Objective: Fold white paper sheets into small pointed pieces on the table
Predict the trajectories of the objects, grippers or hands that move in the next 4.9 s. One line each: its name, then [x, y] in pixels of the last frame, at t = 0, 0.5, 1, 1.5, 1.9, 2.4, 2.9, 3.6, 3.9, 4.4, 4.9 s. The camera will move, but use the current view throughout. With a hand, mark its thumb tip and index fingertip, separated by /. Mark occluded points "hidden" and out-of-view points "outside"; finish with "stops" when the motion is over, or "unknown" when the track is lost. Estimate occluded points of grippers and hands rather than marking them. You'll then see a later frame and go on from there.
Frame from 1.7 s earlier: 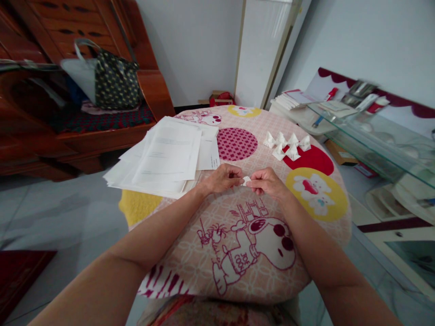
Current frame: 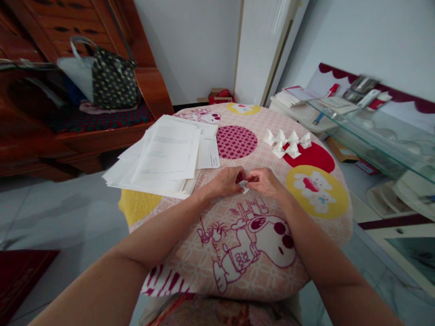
left hand: [240, 189]/[242, 181] [245, 182]/[244, 180] [237, 179]/[238, 179] [233, 181]/[237, 178] [232, 180]/[235, 182] [237, 177]/[233, 182] [232, 181]/[235, 183] [234, 183]/[237, 185] stops
right hand: [246, 186]/[248, 186] [251, 183]/[251, 186] [252, 182]/[248, 184] [245, 184]/[244, 187] [245, 183]/[244, 187] [246, 183]/[245, 188] [247, 184]/[246, 188] [253, 182]/[246, 184] [255, 181]/[244, 184] [254, 183]/[246, 185] [258, 181]/[252, 182]

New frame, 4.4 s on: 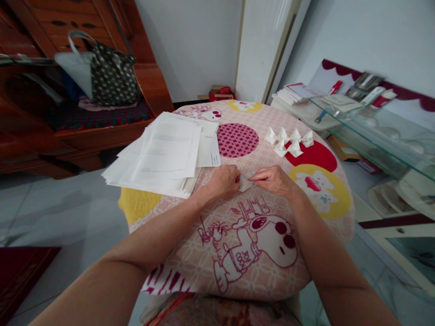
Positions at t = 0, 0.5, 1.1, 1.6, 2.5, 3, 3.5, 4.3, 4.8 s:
small folded white paper boat: [245, 183] [247, 182] [247, 182] [246, 182] [249, 169] [317, 150] [309, 151] stops
left hand: [235, 182]/[236, 183] [236, 182]/[237, 184] [236, 181]/[237, 184] [235, 182]/[237, 183] [234, 163]/[236, 169] [234, 169]/[236, 169] [233, 169]/[237, 169] [219, 170]/[229, 165] [224, 164]/[225, 166]
right hand: [255, 182]/[247, 184] [259, 180]/[253, 181] [256, 182]/[257, 188] [256, 184]/[253, 188] [260, 176]/[259, 178] [317, 159]/[313, 156] [310, 159]/[305, 156] [256, 169]/[259, 177] [253, 171]/[250, 167]

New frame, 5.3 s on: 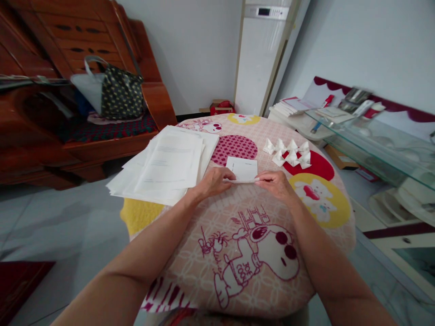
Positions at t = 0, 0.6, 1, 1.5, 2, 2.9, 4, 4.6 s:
small white paper sheet: [241, 170] [246, 189] stops
left hand: [231, 184]/[235, 183] [233, 187]/[235, 184] [229, 182]/[231, 172] [227, 181]/[226, 167] [228, 182]/[227, 167] [242, 194]/[250, 192] [240, 197]/[249, 189] [242, 197]/[249, 188]

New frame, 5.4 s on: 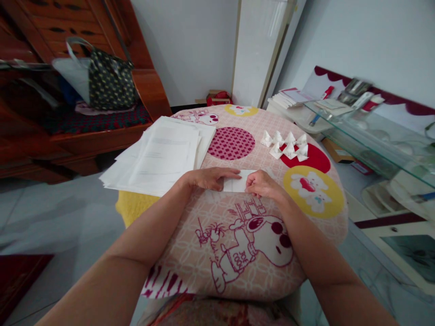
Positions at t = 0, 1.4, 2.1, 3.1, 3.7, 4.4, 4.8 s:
small white paper sheet: [239, 182] [236, 165] [240, 175] [239, 172] [239, 172] [241, 172] [243, 173]
left hand: [220, 187]/[240, 179] [228, 170]/[229, 159] [235, 184]/[238, 187] [228, 170]/[229, 162] [228, 169]/[229, 162] [229, 170]/[238, 170] [239, 176]/[243, 169]
right hand: [248, 191]/[248, 191] [248, 178]/[239, 173] [250, 188]/[251, 191] [250, 173]/[251, 179] [250, 172]/[252, 177] [250, 172]/[250, 173] [247, 177]/[247, 172]

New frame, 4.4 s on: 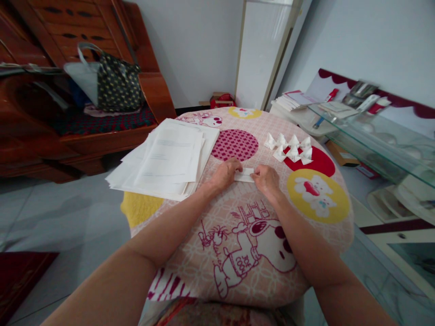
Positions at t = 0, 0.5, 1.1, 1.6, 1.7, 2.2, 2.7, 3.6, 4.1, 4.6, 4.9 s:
small white paper sheet: [244, 175] [246, 176] [246, 176] [244, 176] [244, 177] [243, 174] [247, 177] [248, 186] [245, 188] [244, 183] [242, 184]
left hand: [233, 172]/[242, 173] [242, 178]/[246, 171] [242, 180]/[247, 172] [234, 180]/[244, 172] [231, 180]/[243, 173] [231, 172]/[240, 164] [236, 177]/[244, 171] [232, 187]/[239, 193] [233, 187]/[239, 196] [231, 189]/[240, 194] [227, 190]/[234, 193]
right hand: [253, 174]/[253, 175] [250, 180]/[250, 174] [255, 181]/[250, 174] [250, 182]/[250, 174] [251, 182]/[249, 174] [256, 178]/[252, 170] [256, 183]/[250, 182] [258, 186]/[260, 188] [249, 192]/[247, 193] [247, 194]/[242, 193] [246, 196]/[244, 196]

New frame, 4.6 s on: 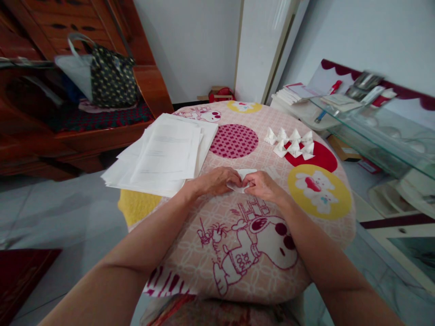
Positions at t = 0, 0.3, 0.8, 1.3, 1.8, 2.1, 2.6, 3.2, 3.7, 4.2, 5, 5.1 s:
left hand: [230, 186]/[240, 190] [226, 187]/[234, 190] [235, 180]/[234, 184] [237, 176]/[235, 178] [237, 177]/[235, 178] [237, 177]/[235, 179] [237, 178]/[235, 179] [236, 177]/[237, 176] [224, 176]/[235, 175] [234, 180]/[241, 185] stops
right hand: [247, 191]/[242, 189] [246, 192]/[244, 193] [245, 194]/[246, 194] [246, 195]/[246, 194] [245, 194]/[246, 194] [246, 194]/[246, 194] [247, 193]/[245, 194] [247, 187]/[238, 188] [247, 188]/[238, 189] [245, 188]/[239, 191] [253, 194]/[246, 201] [256, 191]/[247, 196]

